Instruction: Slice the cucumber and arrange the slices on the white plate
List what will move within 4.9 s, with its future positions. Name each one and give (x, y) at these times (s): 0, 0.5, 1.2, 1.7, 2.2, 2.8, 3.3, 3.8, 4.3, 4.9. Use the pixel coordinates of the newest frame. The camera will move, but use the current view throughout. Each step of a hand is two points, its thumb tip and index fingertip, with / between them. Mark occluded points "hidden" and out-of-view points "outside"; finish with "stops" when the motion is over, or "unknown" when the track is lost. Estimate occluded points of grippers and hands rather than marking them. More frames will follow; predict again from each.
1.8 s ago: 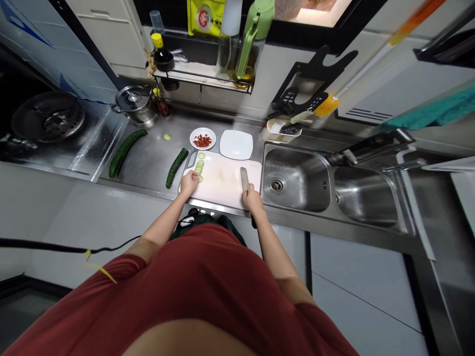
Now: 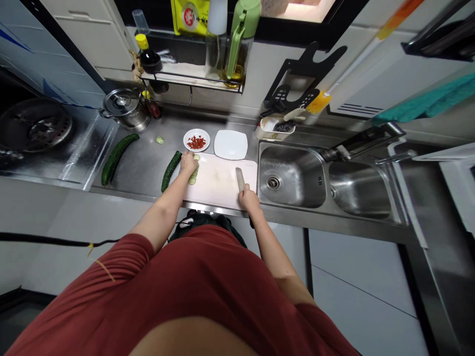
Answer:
cleaver with black handle: (241, 183) (240, 183) (240, 183) (236, 184) (225, 190) (225, 189) stops
thin cucumber slice: (197, 157) (204, 165) (214, 176) stops
right hand: (243, 193)/(244, 189) (243, 192)/(244, 189) (243, 193)/(244, 188) (239, 194)/(239, 191) (231, 199)/(230, 195) (232, 200)/(229, 194) (232, 196)/(228, 191) (231, 196)/(228, 191) (232, 199)/(230, 194) (231, 195)/(227, 190)

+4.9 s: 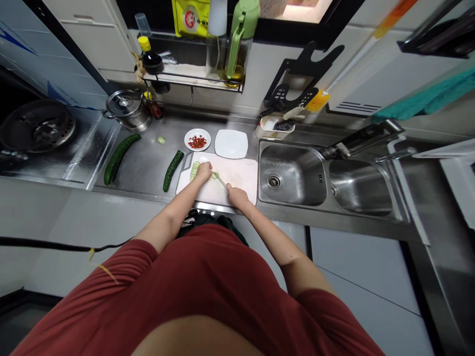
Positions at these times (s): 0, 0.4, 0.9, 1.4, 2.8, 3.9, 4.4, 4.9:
thin cucumber slice: (215, 175) (215, 175) (215, 175) (215, 175) (215, 175) (216, 175) (216, 176) (200, 181)
left hand: (211, 172)/(212, 170) (212, 172)/(212, 170) (211, 172)/(212, 170) (211, 172)/(212, 170) (211, 172)/(212, 170) (214, 175)/(215, 173) (214, 175)/(215, 174) (199, 181)/(199, 179)

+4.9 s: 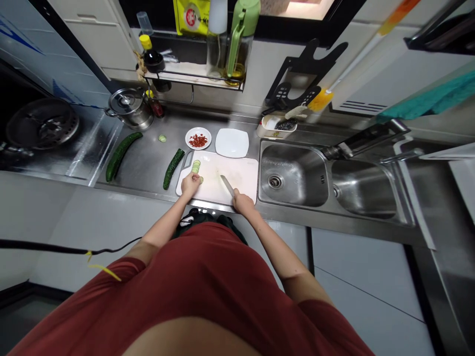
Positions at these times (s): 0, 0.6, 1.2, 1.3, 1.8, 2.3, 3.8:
cleaver with black handle: (229, 187) (229, 187) (248, 184) stops
left hand: (199, 180)/(199, 178) (190, 181)/(191, 179) (190, 181)/(191, 178) (190, 181)/(191, 178) (194, 176)/(195, 174) (213, 162)/(211, 157) (216, 152)/(216, 150)
right hand: (235, 199)/(235, 193) (235, 199)/(235, 194) (249, 188)/(248, 187) (250, 187)/(249, 186) (251, 185)/(257, 182) (250, 185)/(256, 181) (243, 154)/(248, 153)

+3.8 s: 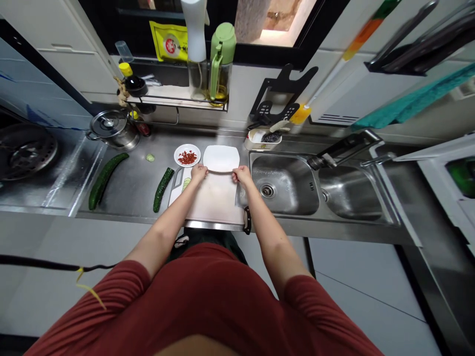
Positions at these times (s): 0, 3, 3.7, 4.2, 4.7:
white square plate: (221, 158) (210, 198) stops
thin cucumber slice: (184, 201) (184, 201) (184, 201) (201, 200) (210, 203)
left hand: (206, 169)/(206, 167) (184, 203)/(180, 201) (182, 202)/(182, 201) (201, 200)/(197, 198) (211, 205)/(207, 203)
right hand: (233, 170)/(237, 168) (224, 208)/(228, 206) (225, 209)/(228, 206) (220, 202)/(219, 196) (214, 203)/(210, 201)

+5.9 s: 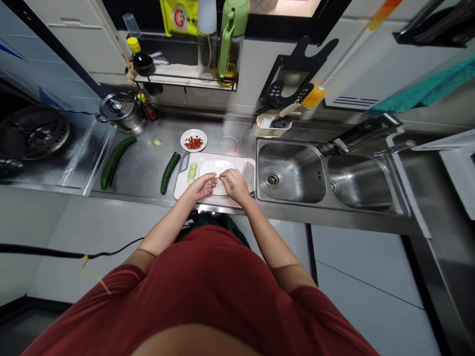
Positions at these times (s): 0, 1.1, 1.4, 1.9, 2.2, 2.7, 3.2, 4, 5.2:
thin cucumber slice: (218, 178) (216, 174) (217, 171) (218, 173) (217, 172) (217, 166) stops
right hand: (222, 178)/(218, 179) (220, 177)/(218, 177) (220, 175)/(219, 176) (220, 174)/(219, 176) (220, 172)/(220, 174) (220, 169)/(220, 169) stops

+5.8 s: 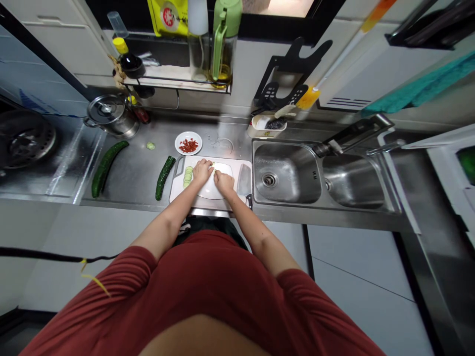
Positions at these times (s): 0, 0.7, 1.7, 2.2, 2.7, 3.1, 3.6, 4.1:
thin cucumber slice: (186, 184) (186, 184) (186, 184) (187, 185) (203, 171) (209, 172) stops
left hand: (213, 168)/(213, 166) (205, 167)/(205, 167) (186, 188)/(182, 186) (187, 186)/(185, 185) (203, 170)/(200, 166) (209, 169)/(206, 164) (207, 163)/(211, 166) (211, 170)/(207, 161)
right hand: (216, 175)/(216, 173) (217, 180)/(217, 176) (219, 189)/(217, 186) (220, 190)/(218, 186) (219, 171)/(217, 167) (212, 166)/(213, 168) (213, 167)/(214, 168) (213, 170)/(214, 172)

